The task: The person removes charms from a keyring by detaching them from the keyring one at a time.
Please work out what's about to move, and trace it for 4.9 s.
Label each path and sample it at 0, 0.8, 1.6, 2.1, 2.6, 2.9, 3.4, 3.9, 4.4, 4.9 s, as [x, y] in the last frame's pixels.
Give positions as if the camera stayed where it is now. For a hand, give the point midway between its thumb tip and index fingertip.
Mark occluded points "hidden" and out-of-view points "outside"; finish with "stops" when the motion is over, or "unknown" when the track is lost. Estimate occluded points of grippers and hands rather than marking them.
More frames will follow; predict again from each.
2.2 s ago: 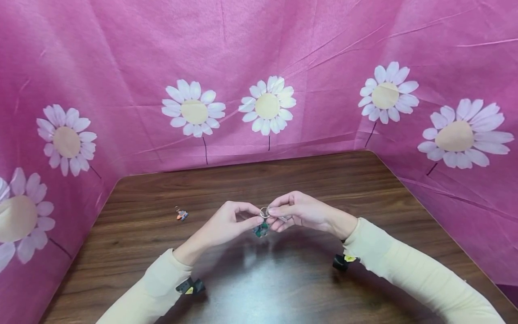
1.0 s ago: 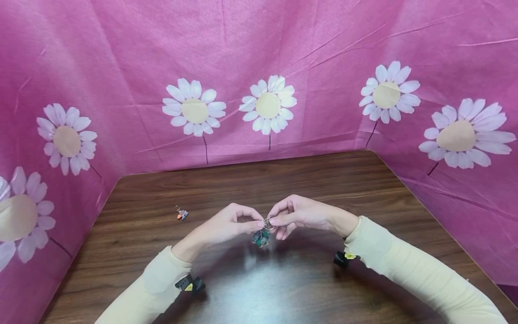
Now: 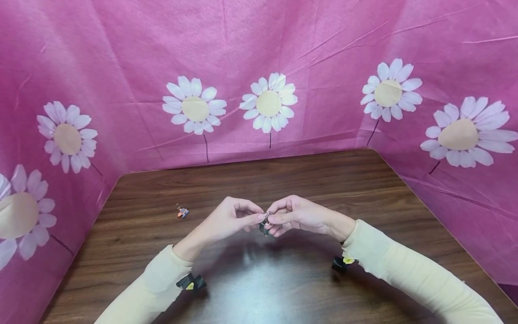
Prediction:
right hand: [272, 224] [270, 225] [271, 222] [272, 218] [271, 216] [270, 213] [270, 213] [269, 213] [268, 216] [267, 221]

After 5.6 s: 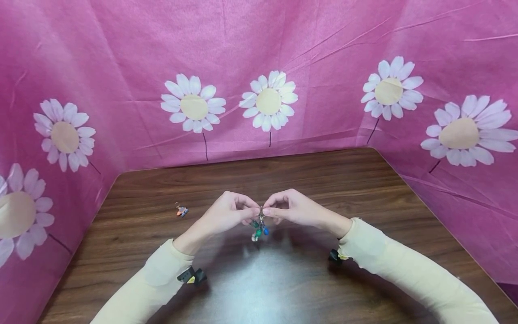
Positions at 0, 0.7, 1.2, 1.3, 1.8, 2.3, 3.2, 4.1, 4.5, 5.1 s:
blue charm: [266, 231] [269, 226] [270, 226] [267, 223] [264, 220] [265, 227] [264, 229] [261, 232] [267, 220] [266, 232]
right hand: [268, 215] [269, 209] [268, 212] [268, 210] [266, 209] [267, 212] [267, 208] [270, 212] [268, 204] [268, 210]

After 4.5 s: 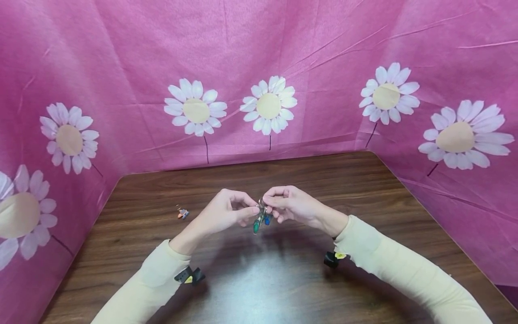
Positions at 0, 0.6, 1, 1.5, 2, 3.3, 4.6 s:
metal keyring with charms: [261, 215] [263, 220] [261, 222] [262, 216] [269, 207] [271, 215] [266, 214]
green and gray charm: hidden [250, 225] [253, 225] [255, 231] [252, 234] [211, 209] [201, 202]
blue charm: [267, 221] [266, 232] [262, 235] [262, 227] [273, 214] [276, 225] [266, 224]
left hand: [263, 213] [263, 212] [263, 213] [264, 219] [257, 221] [210, 198] [193, 198]
right hand: [268, 205] [268, 211] [270, 213] [271, 205] [279, 197] [277, 203] [270, 204]

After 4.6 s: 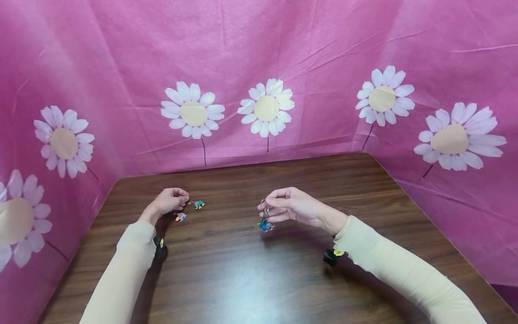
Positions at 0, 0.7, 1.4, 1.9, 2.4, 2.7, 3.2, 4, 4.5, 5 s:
metal keyring with charms: [265, 217] [260, 214] [259, 214] [255, 215] [254, 215] [253, 212] [251, 210] [247, 216] [250, 212] [250, 212]
blue charm: [265, 227] [261, 223] [265, 225] [261, 223] [259, 215] [265, 216] [276, 218] stops
left hand: [191, 200] [225, 197] [269, 216] [263, 212] [260, 206] [258, 205] [256, 206] [253, 213] [254, 209] [256, 209]
right hand: [269, 206] [266, 207] [266, 202] [265, 203] [262, 202] [258, 211] stops

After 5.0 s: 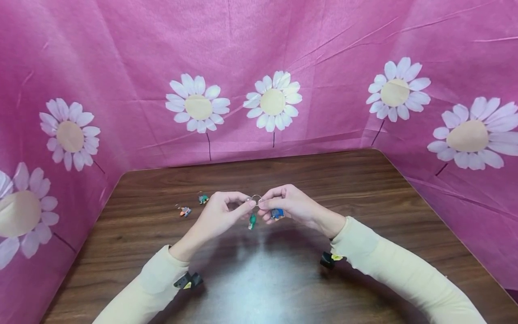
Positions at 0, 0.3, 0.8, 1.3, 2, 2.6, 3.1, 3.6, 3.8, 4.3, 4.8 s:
metal keyring with charms: [254, 210] [255, 209] [253, 213] [253, 218] [253, 224] [256, 211] [255, 211] [255, 218] [254, 223] [254, 228] [259, 234]
blue charm: [278, 213] [277, 213] [276, 216] [280, 220] [282, 222] [280, 213] [278, 212] [281, 217] [282, 221] [284, 223] [286, 223]
left hand: [261, 206] [261, 208] [260, 211] [260, 220] [259, 227] [260, 210] [262, 209] [262, 215] [262, 220] [262, 226] [268, 232]
right hand: [264, 208] [263, 207] [263, 211] [265, 219] [266, 223] [265, 208] [264, 206] [267, 216] [268, 221] [270, 225] [272, 227]

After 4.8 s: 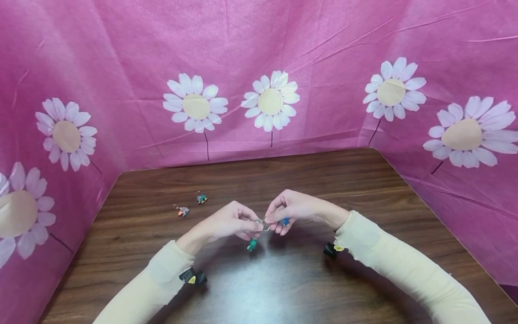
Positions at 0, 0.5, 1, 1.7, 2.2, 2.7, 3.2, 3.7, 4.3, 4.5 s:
metal keyring with charms: [258, 233] [257, 229] [255, 233] [257, 227] [256, 227] [255, 231] [258, 234] [253, 231] [246, 232] [247, 233]
blue charm: [285, 221] [284, 225] [284, 226] [282, 220] [280, 221] [280, 220] [278, 219] [283, 206] [297, 199] [299, 197]
left hand: [267, 231] [266, 223] [264, 229] [266, 220] [263, 222] [264, 228] [267, 230] [261, 227] [253, 228] [253, 229]
right hand: [271, 225] [271, 228] [270, 230] [269, 218] [267, 219] [267, 220] [266, 215] [277, 199] [300, 188] [303, 187]

